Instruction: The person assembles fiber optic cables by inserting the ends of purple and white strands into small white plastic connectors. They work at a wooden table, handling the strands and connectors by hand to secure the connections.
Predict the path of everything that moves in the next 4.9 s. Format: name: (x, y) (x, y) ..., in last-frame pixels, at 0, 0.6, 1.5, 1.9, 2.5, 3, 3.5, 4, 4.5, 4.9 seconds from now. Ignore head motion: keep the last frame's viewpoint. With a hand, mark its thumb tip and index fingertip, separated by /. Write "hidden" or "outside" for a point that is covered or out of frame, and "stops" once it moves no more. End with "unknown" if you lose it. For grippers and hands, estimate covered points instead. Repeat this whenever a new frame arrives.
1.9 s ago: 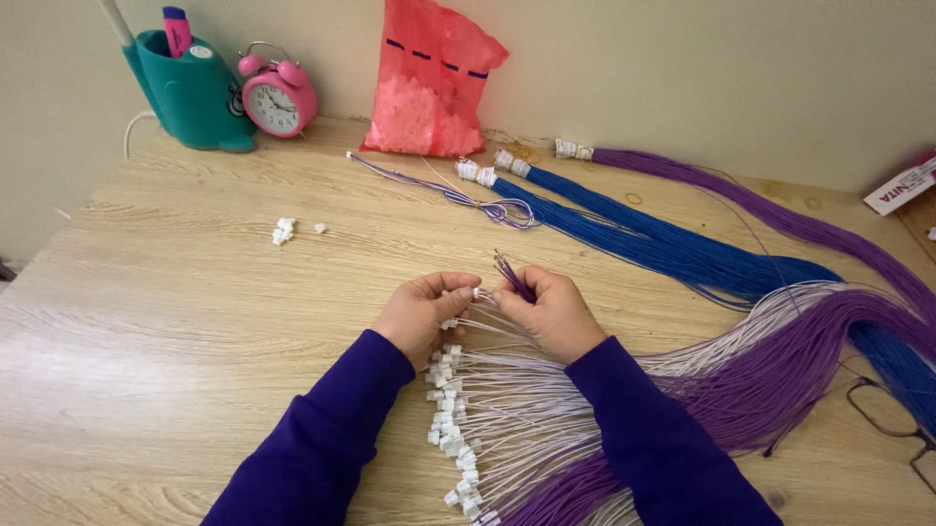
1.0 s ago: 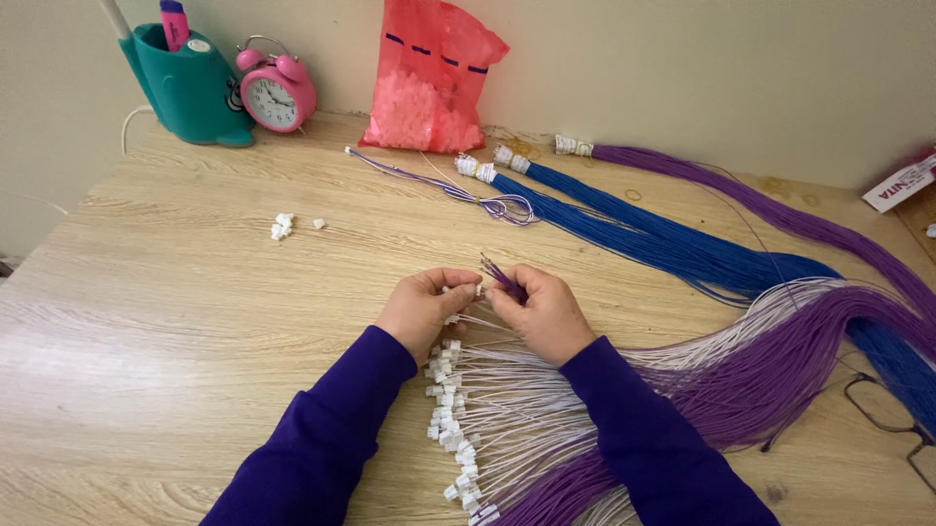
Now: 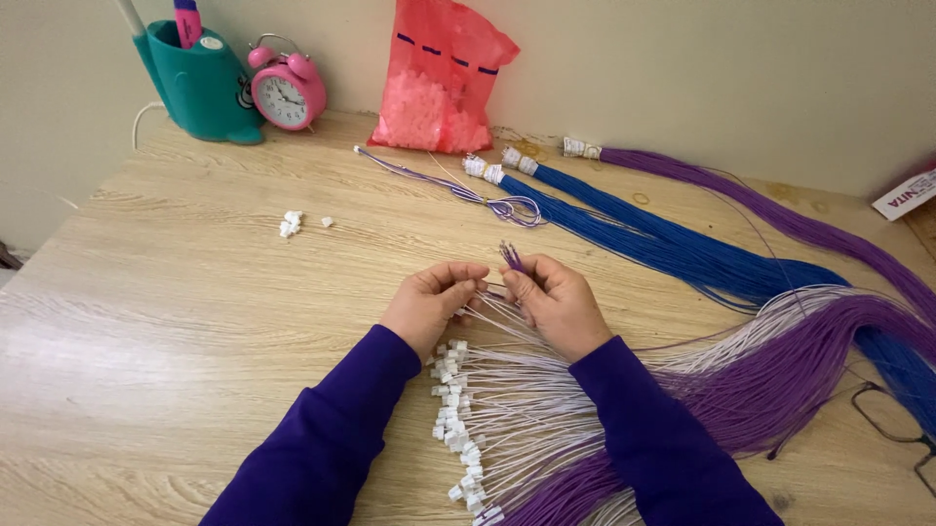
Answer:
small bunch of purple strands: (515, 262) (501, 283) (525, 270) (521, 268) (513, 275) stops
right hand: (507, 273)/(502, 274) (497, 293)/(498, 295) (504, 280)/(506, 273) (501, 281)/(501, 275) (494, 290)/(494, 284) (498, 284)/(497, 280) (498, 288)/(500, 280) (495, 290)/(501, 283) stops

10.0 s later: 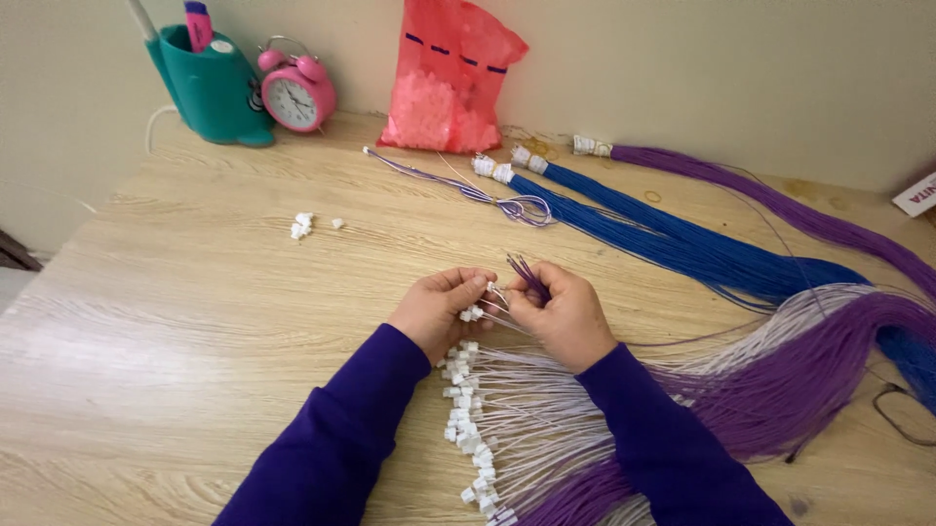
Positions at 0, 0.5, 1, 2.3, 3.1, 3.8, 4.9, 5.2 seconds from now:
small bunch of purple strands: (531, 279) (519, 286) (513, 282) (526, 282) (507, 280) (532, 266) (529, 269) (531, 274)
right hand: (505, 297)/(514, 293) (504, 296)/(511, 293) (501, 294)/(509, 289) (516, 296)/(516, 295) (507, 286)/(504, 288) (517, 278)/(516, 279) (509, 282)/(510, 280) (508, 286)/(514, 285)

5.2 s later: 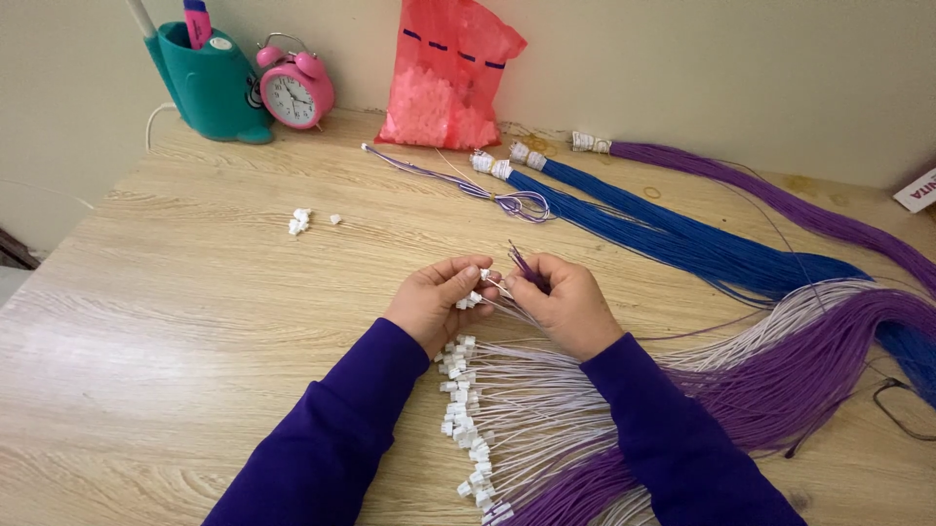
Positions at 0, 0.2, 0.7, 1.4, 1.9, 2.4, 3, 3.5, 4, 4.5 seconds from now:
small bunch of purple strands: (528, 269) (526, 269) (527, 275) (523, 260) (509, 288) (522, 273) (524, 272) (527, 270) (537, 268) (547, 267)
right hand: (505, 281)/(511, 280) (508, 282)/(513, 283) (506, 285)/(515, 288) (511, 262)/(503, 264) (497, 306)/(500, 300) (511, 285)/(511, 290) (502, 277)/(502, 283) (517, 278)/(514, 285) (510, 278)/(510, 277) (515, 280)/(517, 275)

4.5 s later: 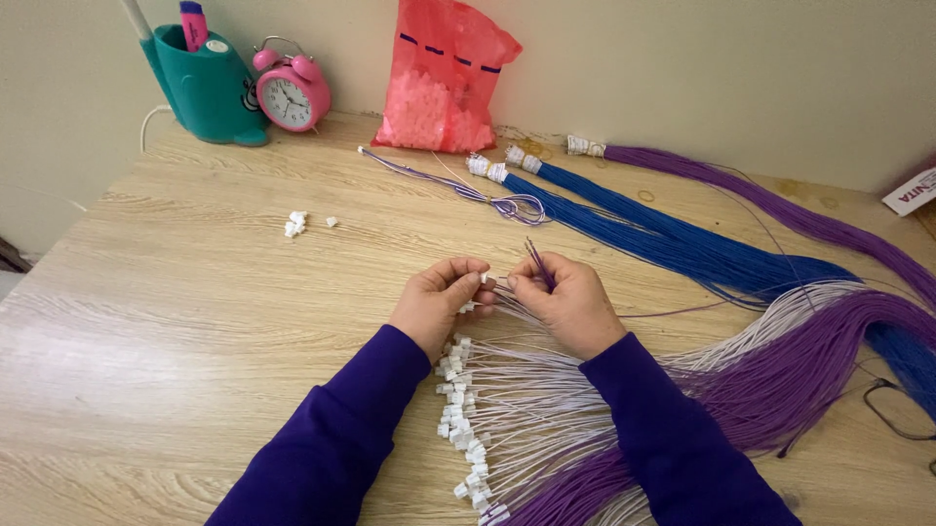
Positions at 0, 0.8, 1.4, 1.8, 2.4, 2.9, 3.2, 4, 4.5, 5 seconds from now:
small bunch of purple strands: (543, 269) (530, 273) (532, 271) (530, 272) (523, 278) (528, 274) (513, 276) (519, 274) (528, 272) (527, 269)
right hand: (511, 282)/(513, 277) (504, 287)/(507, 282) (507, 285)/(510, 280) (510, 283)/(511, 285) (500, 288)/(511, 290) (510, 269)/(505, 272) (496, 278)/(491, 288) (509, 280)/(509, 296) (505, 283)/(507, 278) (512, 278)/(510, 280)

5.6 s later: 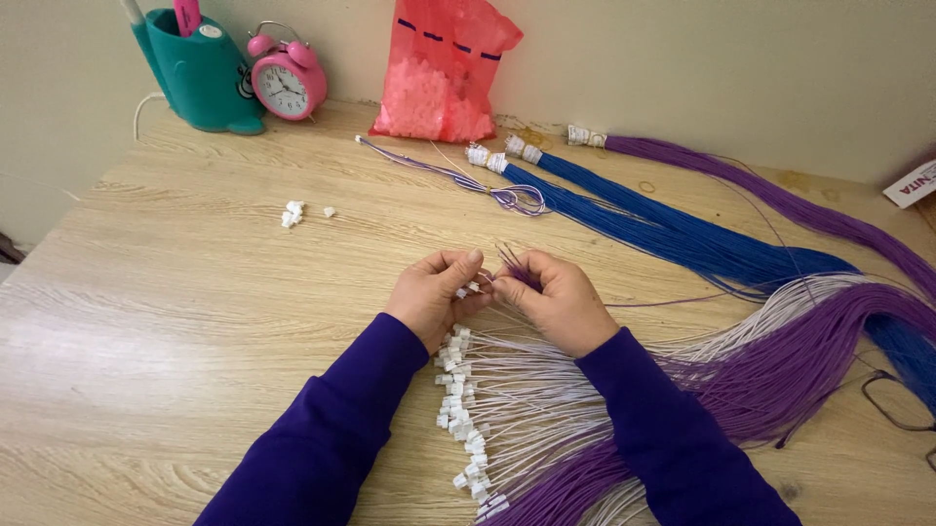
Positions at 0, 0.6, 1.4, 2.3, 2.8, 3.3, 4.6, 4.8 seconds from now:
small bunch of white strands with connectors: (474, 286) (474, 283) (475, 289) (476, 290) (477, 291) (475, 291) (497, 294) (491, 291)
left hand: (480, 251)/(476, 266) (474, 250)/(484, 253) (475, 259)/(484, 261) (482, 263)/(487, 260) (482, 264)/(488, 263) (483, 264)/(485, 263) (496, 270)/(492, 266) (489, 267)/(489, 266)

